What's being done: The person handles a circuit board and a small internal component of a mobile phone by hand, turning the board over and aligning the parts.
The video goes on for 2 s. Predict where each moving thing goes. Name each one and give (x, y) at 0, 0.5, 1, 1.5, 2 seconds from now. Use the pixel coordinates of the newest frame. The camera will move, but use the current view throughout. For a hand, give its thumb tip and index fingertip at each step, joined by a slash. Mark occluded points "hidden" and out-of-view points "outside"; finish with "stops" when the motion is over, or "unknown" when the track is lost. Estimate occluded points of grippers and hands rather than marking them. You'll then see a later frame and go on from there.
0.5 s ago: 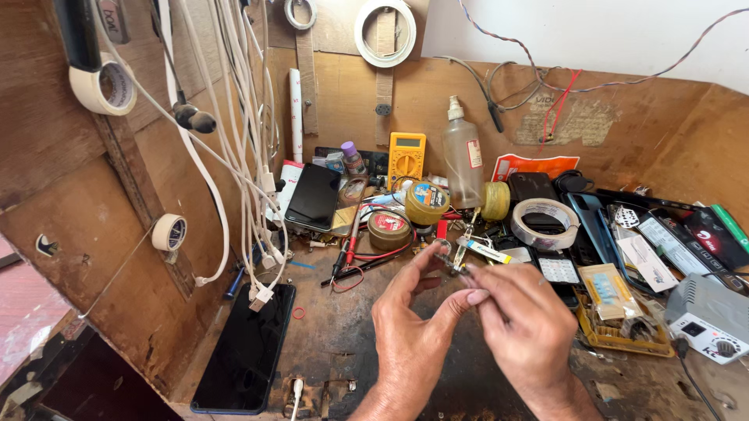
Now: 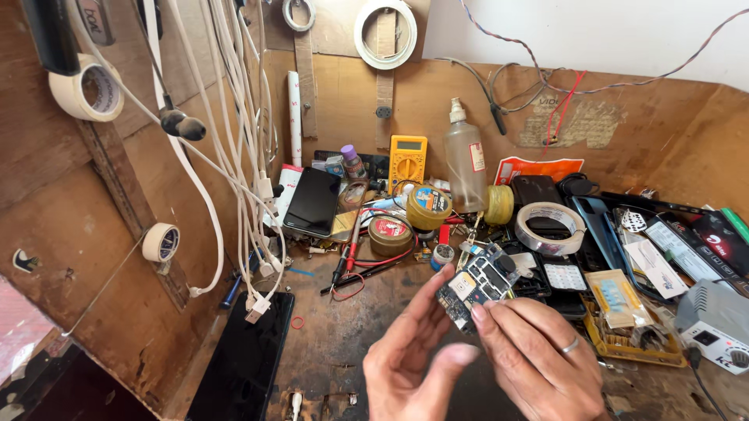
phone circuit board: (476, 285) (479, 293) (415, 277) (408, 278) (407, 274)
left hand: (459, 339)/(437, 279) (453, 305)/(455, 317) (427, 295)/(417, 298) (423, 296)/(413, 298) (423, 297)/(425, 296)
right hand: (492, 331)/(482, 308) (484, 339)/(478, 322) (462, 346)/(463, 319) (444, 352)/(443, 314) (441, 348)/(441, 311)

